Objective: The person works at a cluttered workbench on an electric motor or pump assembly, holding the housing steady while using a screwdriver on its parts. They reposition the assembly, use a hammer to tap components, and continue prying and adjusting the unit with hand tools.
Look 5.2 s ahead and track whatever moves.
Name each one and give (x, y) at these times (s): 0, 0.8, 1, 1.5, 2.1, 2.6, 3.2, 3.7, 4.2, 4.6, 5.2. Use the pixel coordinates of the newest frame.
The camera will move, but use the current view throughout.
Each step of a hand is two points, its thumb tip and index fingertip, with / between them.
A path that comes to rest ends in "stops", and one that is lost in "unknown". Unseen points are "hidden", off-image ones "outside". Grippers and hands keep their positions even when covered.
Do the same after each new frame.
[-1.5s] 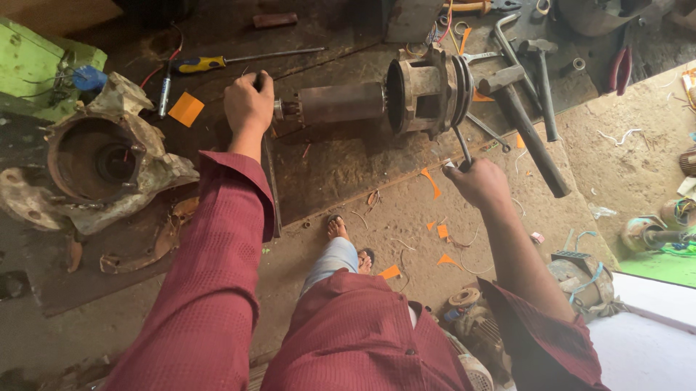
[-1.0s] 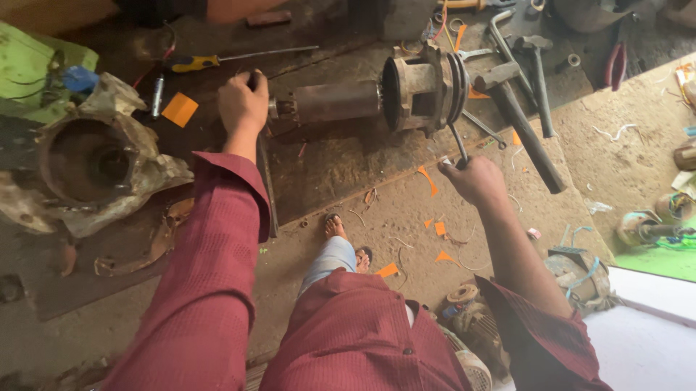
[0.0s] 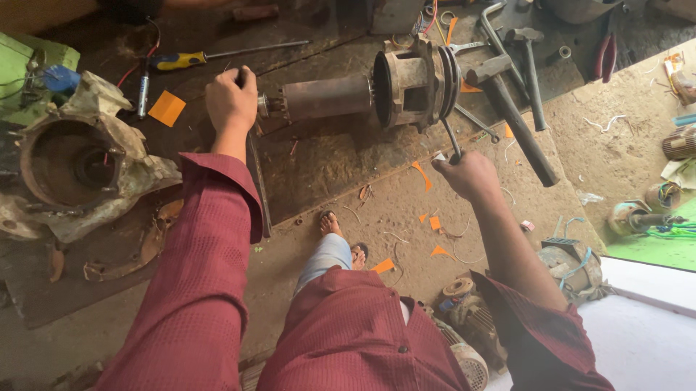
left hand: (247, 62)/(245, 83) (246, 60)/(244, 79) (246, 57)/(242, 76) (244, 58)/(222, 41) (244, 61)/(226, 47) (244, 65)/(230, 57) (241, 59)/(214, 40) (238, 51)/(224, 46) (241, 56)/(233, 61) (239, 61)/(233, 66) (240, 59)/(240, 74)
right hand: (435, 163)/(455, 178) (435, 163)/(460, 177) (435, 162)/(458, 176) (433, 160)/(458, 176) (435, 161)/(452, 172) (433, 165)/(453, 175) (435, 164)/(456, 177) (435, 164)/(456, 177) (434, 165)/(454, 177) (452, 139)/(446, 163) (448, 153)/(458, 168)

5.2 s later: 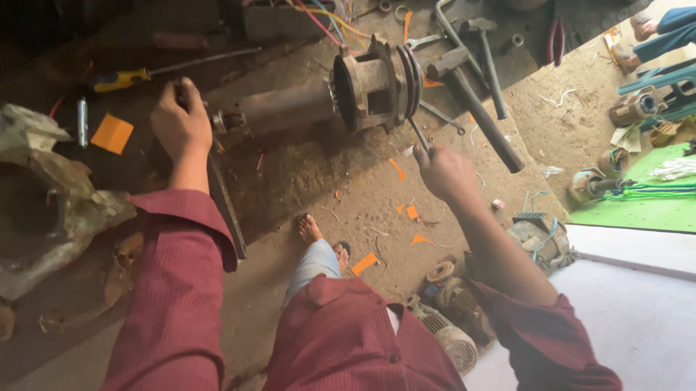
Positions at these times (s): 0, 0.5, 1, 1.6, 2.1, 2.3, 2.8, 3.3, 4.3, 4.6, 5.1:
thin steel pry rod: (420, 135) (417, 132) (420, 140) (420, 149) (422, 150) (422, 150) (425, 154) (421, 148) (423, 139) (425, 144) (427, 155)
left hand: (187, 75)/(190, 90) (187, 69)/(188, 91) (186, 78)/(191, 97) (183, 88)/(192, 103) (180, 92)/(194, 110) (180, 93)/(193, 111) (181, 98)/(194, 113) (183, 84)/(193, 102) (187, 82)/(194, 101) (189, 84)/(192, 99) (183, 93)/(199, 110)
right hand: (416, 151)/(428, 164) (414, 146)/(428, 159) (409, 165)/(431, 172) (414, 172)/(425, 181) (416, 173)/(428, 184) (416, 172)/(429, 183) (419, 175)/(431, 186) (417, 172)/(427, 180) (415, 163)/(431, 171) (415, 169)/(442, 180) (407, 181)/(431, 206)

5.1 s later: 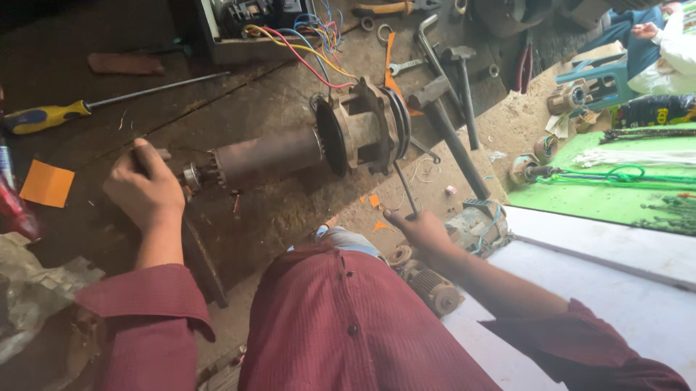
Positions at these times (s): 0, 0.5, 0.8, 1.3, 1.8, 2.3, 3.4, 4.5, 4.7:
thin steel pry rod: (406, 189) (405, 197) (402, 204) (407, 214) (399, 199) (400, 188) (399, 184) (391, 180) (394, 179)
pipe wrench: (193, 239) (195, 241) (192, 235) (191, 228) (191, 235) (193, 237) (189, 243) (185, 235) (178, 228)
left hand: (141, 142)/(160, 154) (147, 161)/(165, 166) (148, 169)/(161, 172) (148, 163)/(159, 180) (143, 169)/(159, 172) (143, 146)/(161, 157) (176, 201)/(139, 195) (212, 241)/(181, 250) (209, 238)/(179, 252)
right hand: (387, 216)/(407, 237) (396, 221)/(402, 228) (396, 224)/(400, 231) (395, 224)/(398, 235) (389, 225)/(397, 227) (388, 216)/(395, 226) (397, 207)/(389, 207) (391, 209)/(384, 200) (395, 210)/(403, 200)

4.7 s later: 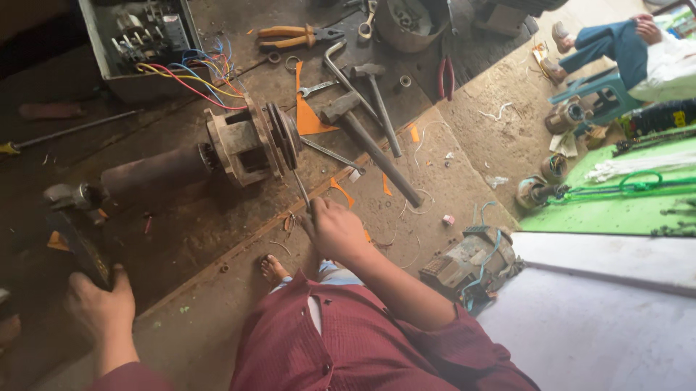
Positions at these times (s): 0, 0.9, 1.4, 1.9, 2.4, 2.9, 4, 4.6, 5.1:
thin steel pry rod: (302, 190) (304, 194) (304, 194) (287, 216) (301, 188) stops
left hand: (121, 263)/(89, 278) (110, 250)/(94, 259) (111, 250)/(94, 259) (113, 244)/(88, 255) (113, 246)/(92, 258) stops
right hand: (301, 220)/(313, 210) (304, 217)/(315, 217) (303, 217)/(321, 192) (291, 205)/(331, 150) (298, 216)/(310, 185) (296, 215)/(311, 189) (293, 216)/(308, 193) (292, 215)/(307, 193) (300, 213)/(310, 188)

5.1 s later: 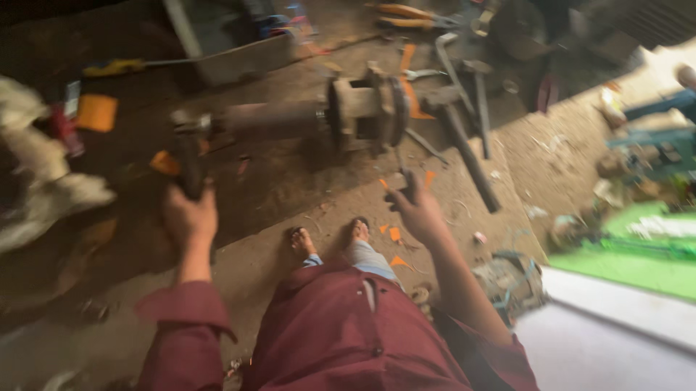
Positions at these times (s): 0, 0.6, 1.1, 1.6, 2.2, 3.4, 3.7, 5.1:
thin steel pry rod: (400, 165) (403, 160) (404, 162) (404, 167) (408, 187) (404, 166) (403, 163) (402, 159)
long flat steel bar: hidden hidden (228, 215) (262, 201) (292, 189) (447, 18) outside (412, 48)
left hand: (209, 183)/(188, 189) (217, 188)/(179, 181) (283, 262)/(277, 244) (294, 195)/(270, 180) (300, 220)/(292, 216) (415, 189)/(398, 184) (414, 189)/(398, 184) (413, 183)/(400, 189)
right hand: (392, 192)/(403, 171) (395, 182)/(400, 166) (399, 181)/(400, 165) (409, 192)/(403, 180) (465, 195)/(455, 180) outside outside (432, 38)/(433, 31)

